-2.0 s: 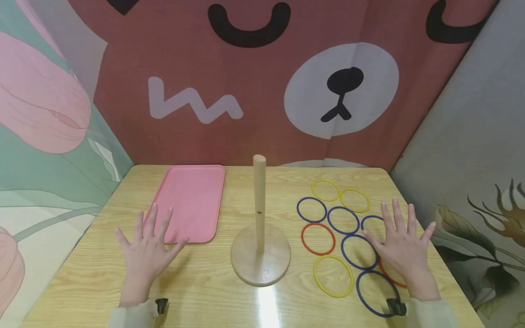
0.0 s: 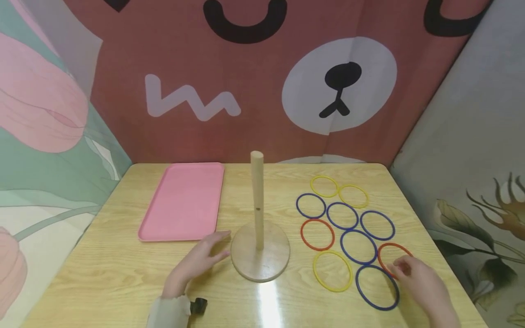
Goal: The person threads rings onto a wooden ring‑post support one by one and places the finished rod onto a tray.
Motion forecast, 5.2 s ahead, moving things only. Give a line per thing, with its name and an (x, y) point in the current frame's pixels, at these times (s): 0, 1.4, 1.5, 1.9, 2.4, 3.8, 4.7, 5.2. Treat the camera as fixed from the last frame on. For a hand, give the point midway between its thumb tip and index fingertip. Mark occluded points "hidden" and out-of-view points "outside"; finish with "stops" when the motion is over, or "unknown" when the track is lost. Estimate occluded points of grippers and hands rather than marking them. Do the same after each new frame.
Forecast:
blue ring: (377, 287) (377, 287) (377, 287) (378, 288) (379, 287) (341, 216) (294, 159) (273, 159)
right hand: (393, 266) (396, 288) (396, 288) (398, 285) (397, 282) (362, 207) (316, 147) (296, 149)

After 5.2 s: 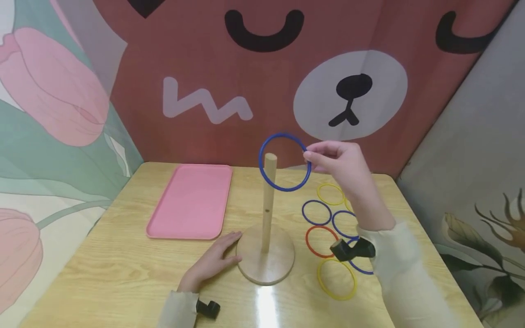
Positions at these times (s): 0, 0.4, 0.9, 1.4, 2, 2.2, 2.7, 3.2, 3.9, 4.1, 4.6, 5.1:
blue ring: (285, 162) (281, 173) (277, 189) (274, 206) (270, 226) (269, 231) (266, 245) (265, 249) stops
right hand: (307, 154) (303, 164) (298, 180) (294, 199) (288, 218) (287, 223) (282, 236) (280, 241) (281, 241) (282, 241) (296, 231) (323, 225)

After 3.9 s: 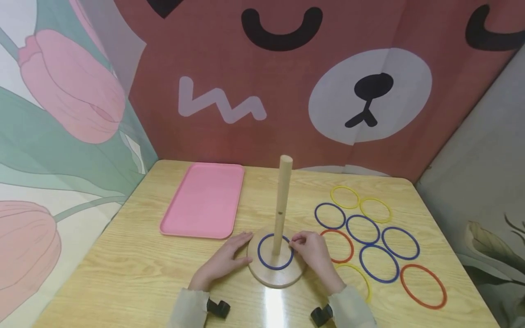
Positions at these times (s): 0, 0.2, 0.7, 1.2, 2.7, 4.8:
right hand: (293, 244) (294, 244) (309, 235) (337, 229) (427, 250) unknown

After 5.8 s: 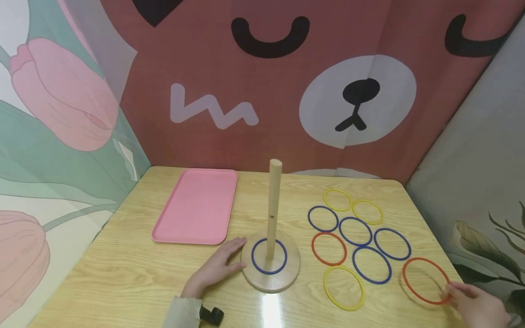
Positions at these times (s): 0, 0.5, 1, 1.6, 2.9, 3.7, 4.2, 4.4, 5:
red ring: (427, 281) (417, 248) (377, 212) (342, 185) (282, 193) (272, 241) (272, 254) stops
right hand: (456, 288) (443, 249) (397, 205) (362, 175) (299, 180) (286, 228) (285, 241) stops

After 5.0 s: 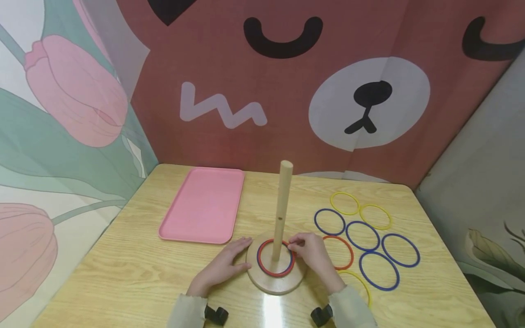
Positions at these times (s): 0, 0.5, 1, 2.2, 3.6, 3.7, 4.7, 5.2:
yellow ring: (349, 292) (349, 292) (349, 292) (349, 292) (351, 294) (352, 294) (355, 292) (358, 267)
right hand: (291, 246) (303, 242) (330, 237) (364, 275) (367, 287) (368, 287) (373, 284) (374, 260)

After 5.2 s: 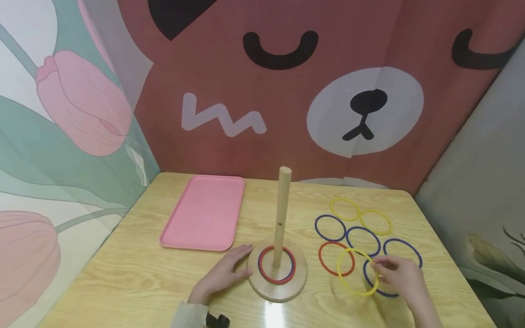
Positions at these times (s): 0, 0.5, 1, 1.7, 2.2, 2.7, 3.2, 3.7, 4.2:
yellow ring: (358, 272) (349, 246) (342, 224) (330, 187) (305, 170) (285, 191) (281, 213) (282, 230) (283, 245)
right hand: (375, 265) (365, 236) (359, 214) (347, 175) (322, 161) (301, 180) (297, 201) (298, 217) (298, 232)

